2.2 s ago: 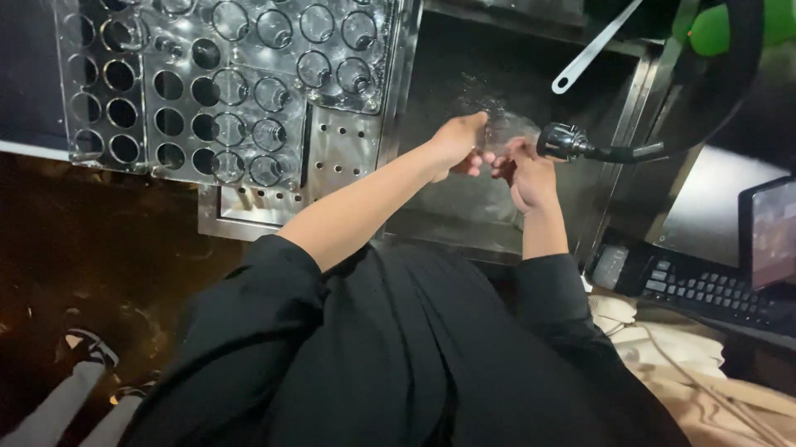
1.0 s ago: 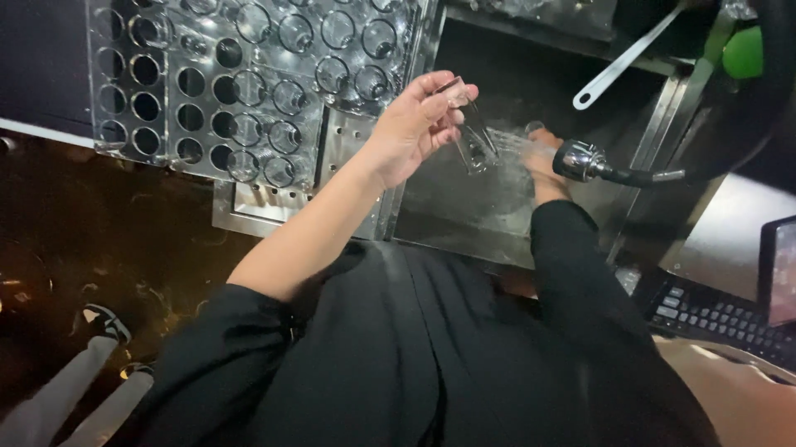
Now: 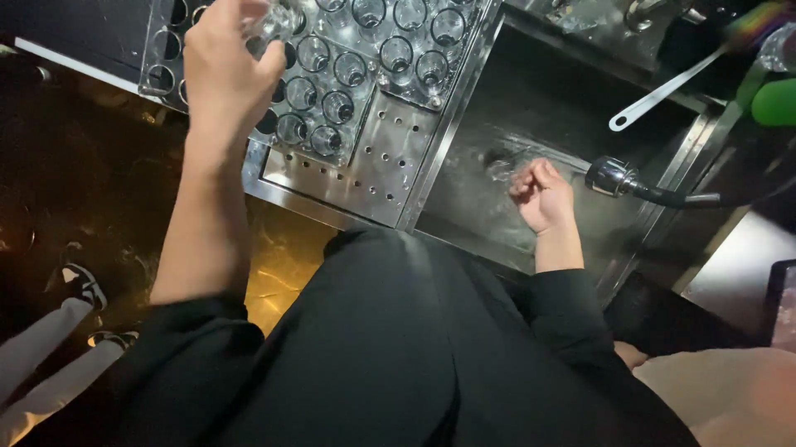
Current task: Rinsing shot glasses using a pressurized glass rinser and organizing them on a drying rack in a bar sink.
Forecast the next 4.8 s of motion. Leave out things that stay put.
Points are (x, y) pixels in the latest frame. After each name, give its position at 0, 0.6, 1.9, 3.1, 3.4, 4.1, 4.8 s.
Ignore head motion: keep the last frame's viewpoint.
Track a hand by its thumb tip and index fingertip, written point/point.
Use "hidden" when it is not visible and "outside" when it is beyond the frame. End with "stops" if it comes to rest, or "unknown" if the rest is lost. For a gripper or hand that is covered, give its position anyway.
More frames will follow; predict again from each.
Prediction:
clear tall shot glass: (272, 25) (275, 16) (286, 13) stops
clear tall shot glass: (512, 166) (534, 161) (555, 150) (221, 41) (226, 35) (252, 38) (252, 38)
clear tall shot glass: hidden hidden hidden (518, 154) (533, 144) (538, 164) (552, 159)
left hand: (270, 44)/(264, 10) (281, 26)/outside (545, 151)/(534, 148) (236, 54)/(211, 25) (245, 61)/(224, 31) (453, 124)/(461, 100) (545, 146)/(544, 155)
right hand: (535, 163)/(533, 172) (548, 168)/(542, 172) (567, 170)/(569, 170) (533, 160)/(534, 159) (548, 155)/(545, 156) (553, 164)/(551, 166) (569, 166)/(561, 168)

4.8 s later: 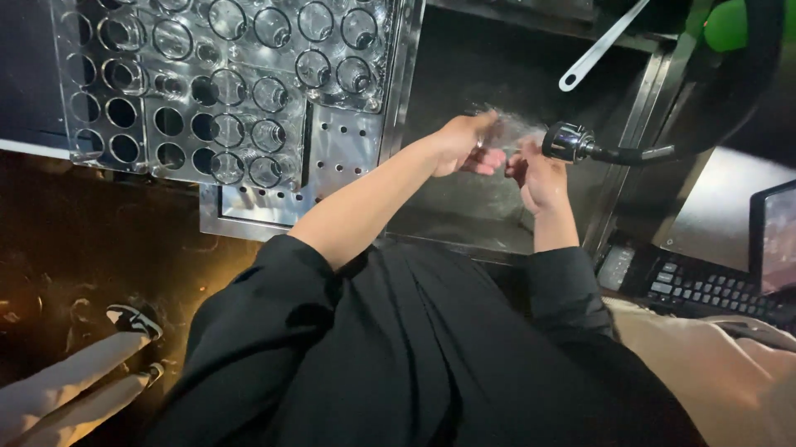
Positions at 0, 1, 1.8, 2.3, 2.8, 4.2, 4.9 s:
clear tall shot glass: (510, 134) (427, 116) (176, 110) (185, 85) hidden hidden (197, 78)
clear tall shot glass: hidden hidden (496, 117) (494, 127) (491, 143) (417, 147) (131, 138)
left hand: (497, 125)/(501, 133) (439, 136)/(425, 89) (182, 144)/(156, 92) (192, 101)/(166, 73) (445, 148)/(453, 122) (410, 121)/(430, 133) (168, 151)/(143, 123)
right hand: (529, 137)/(522, 141) (554, 116)/(554, 108) (501, 123)/(498, 126) (500, 132)/(497, 134) (512, 131)/(509, 139) (502, 107)/(513, 101) (496, 127)/(497, 127)

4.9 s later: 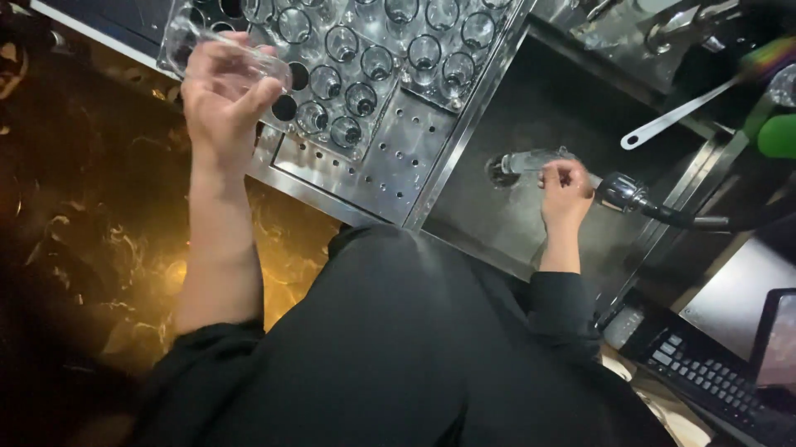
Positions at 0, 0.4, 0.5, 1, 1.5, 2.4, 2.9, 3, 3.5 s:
clear tall shot glass: (535, 163) (542, 162) (541, 163) (547, 172) (568, 174) (511, 143) (454, 168) (408, 144) (274, 87)
clear tall shot glass: hidden hidden hidden hidden hidden hidden (512, 180) (529, 168) (527, 170)
left hand: (283, 84)/(268, 54) (269, 75)/(249, 47) (263, 80)/(250, 45) (264, 80)/(235, 51) (537, 186)/(552, 157) (486, 131)/(503, 166) (430, 160)/(437, 148) (377, 150)/(391, 132) (298, 94)/(278, 66)
right hand: (546, 165)/(547, 167) (553, 169)/(554, 171) (549, 169)/(551, 171) (558, 180)/(557, 181) (582, 182)/(573, 185) (555, 158)/(571, 159) (525, 183)/(526, 182) (533, 177)/(533, 179) (544, 174)/(542, 175)

